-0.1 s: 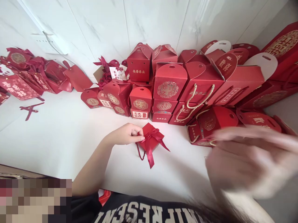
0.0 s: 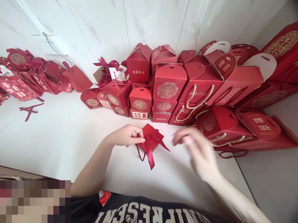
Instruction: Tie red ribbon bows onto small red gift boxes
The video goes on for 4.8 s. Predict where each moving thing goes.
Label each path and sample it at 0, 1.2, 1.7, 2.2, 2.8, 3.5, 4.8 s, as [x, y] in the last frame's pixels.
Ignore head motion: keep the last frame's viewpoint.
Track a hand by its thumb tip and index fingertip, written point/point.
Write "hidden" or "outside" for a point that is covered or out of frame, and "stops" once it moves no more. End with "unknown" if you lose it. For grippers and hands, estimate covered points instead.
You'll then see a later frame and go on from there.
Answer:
small red gift box with ribbon bow: [149, 139] [146, 143] [147, 145] [145, 138] [146, 139] [148, 140] [147, 136]
left hand: [146, 141]/[141, 144] [143, 140]/[138, 147] [141, 147]/[139, 151] [143, 132]/[132, 137] [147, 140]/[134, 138] [148, 142]/[134, 138] [140, 132]/[133, 138]

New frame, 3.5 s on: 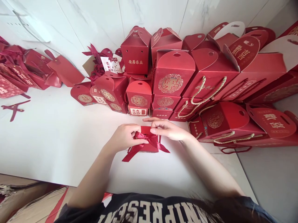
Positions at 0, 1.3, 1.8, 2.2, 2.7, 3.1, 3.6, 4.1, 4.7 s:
small red gift box with ribbon bow: [149, 140] [147, 136] [146, 135] [144, 136] [145, 136] stops
left hand: [148, 141]/[133, 138] [139, 132]/[131, 138] [138, 131]/[129, 137] [143, 138]/[128, 136] [143, 140]/[130, 137] [142, 141]/[131, 138] [143, 141]/[131, 138] [142, 142]/[129, 138] [139, 133]/[131, 140]
right hand: [151, 133]/[156, 137] [153, 130]/[157, 139] [155, 127]/[156, 134] [158, 127]/[161, 133] [157, 141]/[162, 146] [159, 144]/[162, 149] [165, 129]/[165, 132] [152, 133]/[157, 140] [152, 133]/[159, 138]

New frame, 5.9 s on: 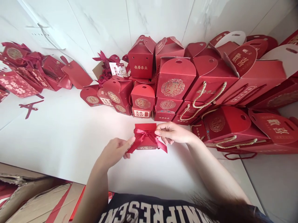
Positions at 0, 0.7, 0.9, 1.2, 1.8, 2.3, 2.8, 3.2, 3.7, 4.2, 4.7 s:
small red gift box with ribbon bow: [146, 136] [149, 138] [149, 137] [149, 137] [150, 138] [148, 137] [147, 135] [149, 135] [148, 135] [147, 136] [149, 131]
left hand: [135, 140]/[130, 153] [136, 140]/[133, 149] [136, 141]/[132, 149] [134, 130]/[133, 128] [150, 136]/[148, 136] [143, 131]/[141, 131] [143, 130]/[139, 129] [143, 127]/[141, 127] [147, 132]/[147, 133] [143, 126]/[142, 127] [144, 126]/[143, 126]
right hand: [155, 133]/[161, 138] [158, 131]/[165, 136] [158, 131]/[165, 136] [158, 132]/[164, 137] [158, 132]/[162, 138] [156, 132]/[160, 137] [156, 131]/[161, 137] [159, 125]/[163, 128] [159, 140]/[166, 145] [166, 142]/[170, 144] [138, 144]/[133, 139]

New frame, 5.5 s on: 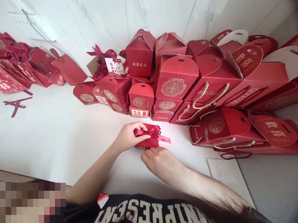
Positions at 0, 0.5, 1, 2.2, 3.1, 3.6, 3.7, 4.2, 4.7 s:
left hand: [149, 136]/[145, 132] [147, 147]/[148, 135] [150, 146]/[148, 137] [146, 134]/[144, 130] [141, 127]/[139, 127] [143, 128]/[142, 128] [143, 129]/[142, 128] [143, 129]/[142, 129] [142, 131]/[139, 130]
right hand: [152, 161]/[151, 165] [155, 134]/[157, 135] [157, 135]/[160, 141] [160, 132]/[162, 137] [162, 144]/[164, 149] [167, 153]/[164, 151] [168, 150]/[163, 149] [164, 149]/[164, 153] [164, 149]/[160, 151]

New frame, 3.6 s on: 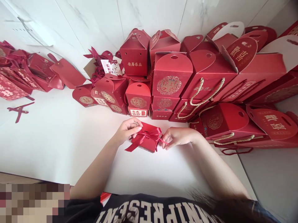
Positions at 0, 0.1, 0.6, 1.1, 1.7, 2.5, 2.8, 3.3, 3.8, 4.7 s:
small red gift box with ribbon bow: [147, 137] [147, 137] [147, 137] [147, 138] [146, 138] [144, 131] [145, 131] [152, 138] [152, 137] [141, 136]
left hand: [142, 128]/[141, 128] [142, 128]/[141, 128] [142, 128]/[140, 128] [141, 131]/[137, 130] [140, 133]/[140, 128] [142, 145]/[142, 118] [146, 144]/[137, 116] [136, 139]/[139, 128] [146, 144]/[143, 147] [141, 132]/[127, 136]
right hand: [167, 151]/[164, 150] [168, 148]/[163, 148] [163, 147]/[163, 151] [163, 148]/[159, 149] [168, 140]/[166, 143] [158, 134]/[158, 125] [158, 150]/[156, 111] [168, 145]/[162, 124] [169, 155]/[177, 161] [150, 176]/[133, 159]

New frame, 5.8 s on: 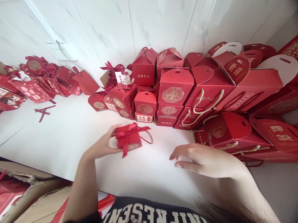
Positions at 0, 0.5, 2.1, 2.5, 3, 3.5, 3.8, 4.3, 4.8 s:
small red gift box with ribbon bow: [129, 138] [60, 101] stops
small red gift box with gold rope handles: [224, 131] [224, 131] [207, 146] [156, 134] stops
long red satin ribbon: hidden hidden hidden hidden [104, 77] [115, 98] [161, 139] [148, 128] [186, 143]
left hand: [124, 149]/[123, 125] [80, 108]/[91, 114] [102, 93]/[100, 90] [110, 90]/[109, 84] [104, 76]/[104, 78] [131, 112]/[134, 113] [163, 136]/[161, 138] [109, 109]/[104, 108] [188, 149]/[194, 137]
right hand: [177, 163]/[171, 162] [179, 164]/[172, 160] [229, 131]/[232, 138] [179, 134]/[181, 139] [189, 132]/[189, 136] [180, 136]/[179, 136] [165, 141]/[167, 145] [213, 130]/[215, 138] [195, 131]/[196, 146]

